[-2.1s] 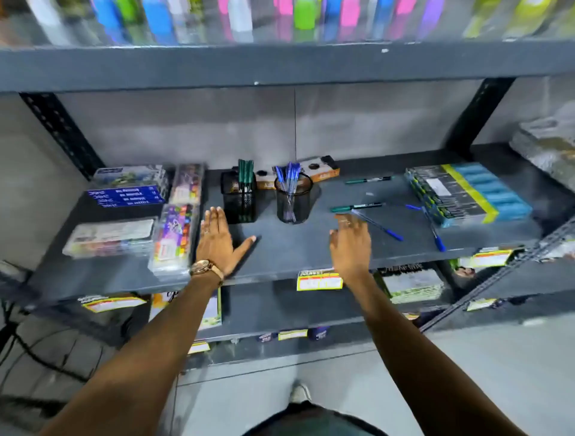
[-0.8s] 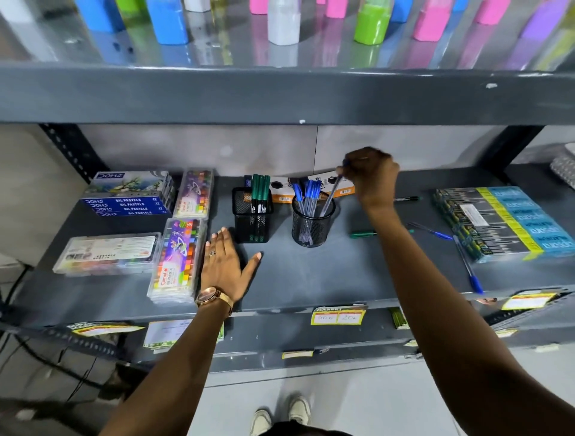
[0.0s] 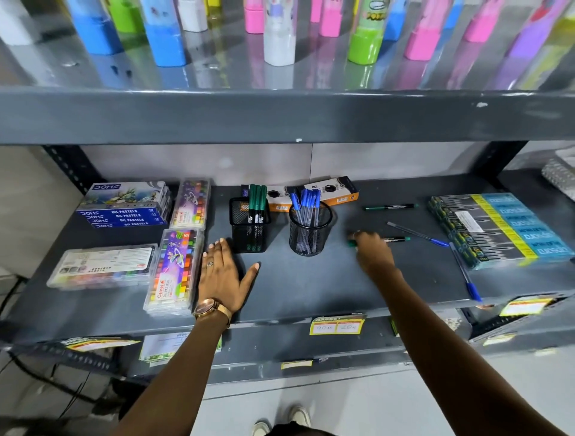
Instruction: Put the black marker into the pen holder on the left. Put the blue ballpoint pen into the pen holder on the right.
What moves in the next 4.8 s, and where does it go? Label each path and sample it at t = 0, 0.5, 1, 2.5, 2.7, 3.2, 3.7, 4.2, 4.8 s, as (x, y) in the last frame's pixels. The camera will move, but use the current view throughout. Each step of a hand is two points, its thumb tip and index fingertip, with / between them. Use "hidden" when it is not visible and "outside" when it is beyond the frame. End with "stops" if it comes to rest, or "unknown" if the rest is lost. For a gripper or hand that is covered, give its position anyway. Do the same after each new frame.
black marker with green cap: (384, 240) (314, 236) (249, 204) hidden hidden hidden hidden hidden hidden
black marker with green cap: (390, 207) (390, 207) (390, 207) (390, 207) (391, 206) (367, 224) (264, 170) (242, 213) hidden
right hand: (367, 246)/(358, 239) (309, 214)/(304, 200) (249, 188)/(251, 180) (375, 210)/(369, 196) (372, 212)/(365, 210) (354, 225)/(339, 216) (278, 154)/(277, 148) (243, 188)/(242, 181) (394, 232)/(392, 220)

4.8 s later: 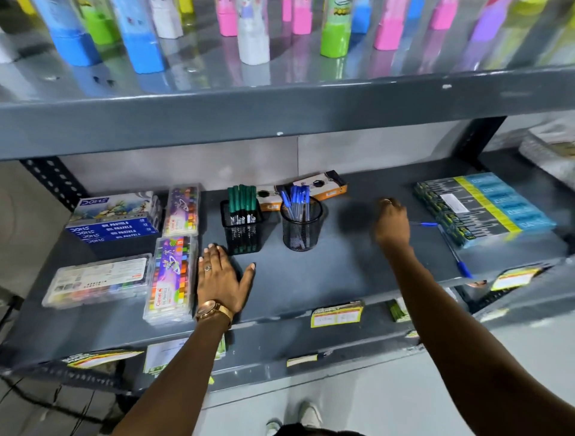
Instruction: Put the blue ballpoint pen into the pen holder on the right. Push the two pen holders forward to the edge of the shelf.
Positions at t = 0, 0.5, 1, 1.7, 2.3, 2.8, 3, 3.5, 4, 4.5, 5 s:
blue ballpoint pen: (411, 224) (360, 248) (357, 255) (320, 191) hidden hidden hidden hidden hidden hidden hidden
blue ballpoint pen: (454, 252) (454, 252) (454, 252) (454, 252) (454, 252) (454, 252) (456, 252) (399, 242) (329, 175) (305, 210) hidden
left hand: (251, 263)/(216, 246) (252, 265)/(217, 247) (252, 263)/(217, 246) (251, 263)/(216, 244) (251, 263)/(216, 244) (254, 266)/(218, 245) (253, 265)/(218, 246) (254, 265)/(217, 245) (253, 264)/(217, 244) (253, 263)/(216, 244) (272, 244)/(214, 221)
right hand: (384, 220)/(380, 208) (362, 254)/(351, 251) (364, 239)/(373, 227) (322, 185)/(321, 175) (326, 201)/(337, 185) (438, 255)/(467, 257) (455, 269)/(475, 268) (417, 248)/(417, 244) (353, 154)/(351, 144) (303, 189)/(300, 185) (280, 235)/(314, 201)

